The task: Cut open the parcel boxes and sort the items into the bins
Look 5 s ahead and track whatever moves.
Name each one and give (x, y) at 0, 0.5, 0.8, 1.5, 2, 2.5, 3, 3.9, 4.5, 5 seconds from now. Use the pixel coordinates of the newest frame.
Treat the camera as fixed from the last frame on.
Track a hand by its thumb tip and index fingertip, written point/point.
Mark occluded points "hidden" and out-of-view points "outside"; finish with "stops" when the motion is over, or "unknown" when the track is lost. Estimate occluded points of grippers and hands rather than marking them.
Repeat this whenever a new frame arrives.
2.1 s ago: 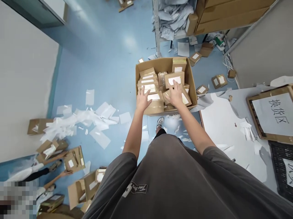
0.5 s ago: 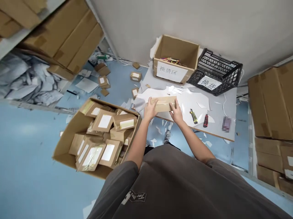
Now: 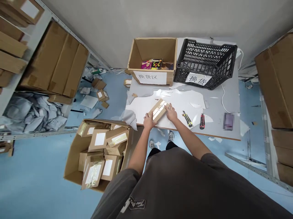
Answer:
small taped cardboard parcel with white label: (158, 111) (159, 111) (156, 110) (158, 108) (159, 106) (159, 107) (157, 116) (161, 108) (159, 101) (159, 105)
left hand: (157, 123)/(152, 111) (160, 124)/(156, 112) (157, 121)/(156, 110) (157, 120)/(156, 112) (157, 110)/(155, 104) (156, 114)/(156, 106) (155, 116)/(155, 108) (154, 103)/(155, 99) (154, 106)/(155, 102) (157, 117)/(156, 107)
right hand: (168, 114)/(165, 106) (166, 119)/(166, 109) (163, 124)/(166, 114) (162, 120)/(163, 114) (164, 107)/(165, 102) (164, 114)/(162, 108) (166, 113)/(165, 107) (167, 105)/(167, 101) (165, 107)/(163, 102) (163, 116)/(163, 108)

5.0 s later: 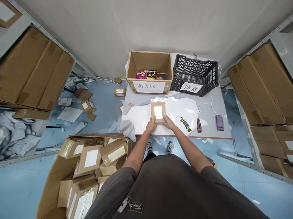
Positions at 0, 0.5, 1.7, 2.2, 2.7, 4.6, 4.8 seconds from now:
small taped cardboard parcel with white label: (158, 113) (159, 111) (158, 117) (162, 120) (162, 120) (163, 118) (164, 118)
yellow and black utility knife: (185, 124) (185, 124) (186, 119) (158, 113) (156, 114) (173, 128) (178, 131)
right hand: (163, 124)/(163, 115) (161, 124)/(160, 115) (184, 119)/(185, 116) (159, 114)/(159, 113) (157, 117)/(159, 113) (174, 134)/(173, 130) (177, 133)/(177, 132)

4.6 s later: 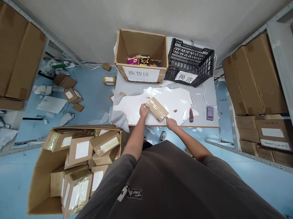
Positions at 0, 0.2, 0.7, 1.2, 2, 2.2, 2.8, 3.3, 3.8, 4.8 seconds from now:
small taped cardboard parcel with white label: (157, 109) (158, 109) (157, 109) (155, 111) (154, 111) stops
yellow and black utility knife: (167, 119) (171, 122) (172, 122) (172, 122) (170, 113) (171, 114) (172, 122) (170, 116) (173, 113) (166, 114)
left hand: (149, 107)/(146, 104) (151, 108)/(151, 103) (157, 118)/(161, 114) (159, 120)/(160, 113) (158, 119)/(161, 112) (158, 119)/(161, 112) (159, 119)/(161, 111) (160, 111)/(162, 108) (158, 116)/(161, 111) (150, 113)/(149, 107)
right hand: (168, 124)/(167, 120) (171, 123)/(171, 122) (170, 117)/(170, 118) (169, 118)/(169, 120) (169, 114)/(169, 115) (168, 115)/(169, 117) (166, 118)/(169, 121) (168, 115)/(168, 116) (169, 115)/(168, 113) (160, 115)/(165, 117)

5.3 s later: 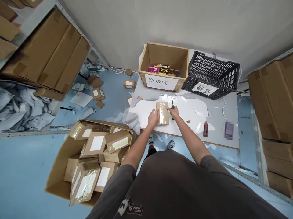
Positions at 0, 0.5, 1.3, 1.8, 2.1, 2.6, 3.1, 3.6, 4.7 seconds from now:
yellow and black utility knife: (173, 111) (174, 110) (175, 118) (177, 128) (180, 126) (178, 120) (176, 119) (175, 119) (178, 116)
left hand: (159, 116)/(159, 111) (160, 121)/(163, 116) (163, 122)/(165, 113) (164, 123)/(166, 114) (164, 116)/(167, 111) (163, 116)/(165, 111) stops
right hand: (166, 109)/(172, 108) (167, 107)/(173, 108) (172, 119)/(174, 120) (167, 123)/(171, 125) (173, 121)/(176, 125) (173, 120)/(175, 121) (172, 120)/(173, 119) stops

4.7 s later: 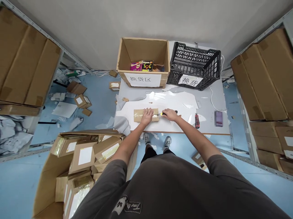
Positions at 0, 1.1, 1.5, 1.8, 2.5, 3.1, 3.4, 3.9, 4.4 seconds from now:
small taped cardboard parcel with white label: (146, 115) (147, 116) (146, 116) (147, 117) (150, 117) (153, 116) (151, 115) (148, 116) (151, 115)
yellow and black utility knife: (167, 113) (165, 111) (173, 111) (177, 119) (176, 120) (176, 120) (176, 120) (176, 120) (170, 111)
left hand: (152, 114)/(154, 111) (153, 115)/(154, 111) (153, 115)/(154, 110) (153, 114)/(152, 111) (148, 128)/(146, 116) (149, 121)/(150, 119) (146, 121)/(145, 121) (143, 121)/(141, 106) (148, 122)/(142, 107)
right hand: (162, 116)/(163, 115) (161, 115)/(163, 113) (170, 111)/(171, 112) (180, 113)/(178, 117) (154, 120)/(161, 113) (157, 122)/(159, 116) (152, 129)/(150, 122) (176, 118)/(177, 116) (170, 112)/(170, 108)

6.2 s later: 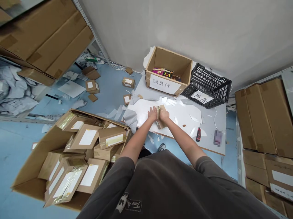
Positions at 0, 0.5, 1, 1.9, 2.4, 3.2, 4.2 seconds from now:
yellow and black utility knife: (159, 110) hidden hidden (176, 134) (175, 129) (174, 127) (175, 125)
left hand: (159, 122)/(157, 108) (159, 122)/(157, 108) (159, 122)/(157, 108) (159, 124)/(164, 116) (163, 125)/(166, 120) (161, 125)/(166, 117) (165, 119)/(167, 116)

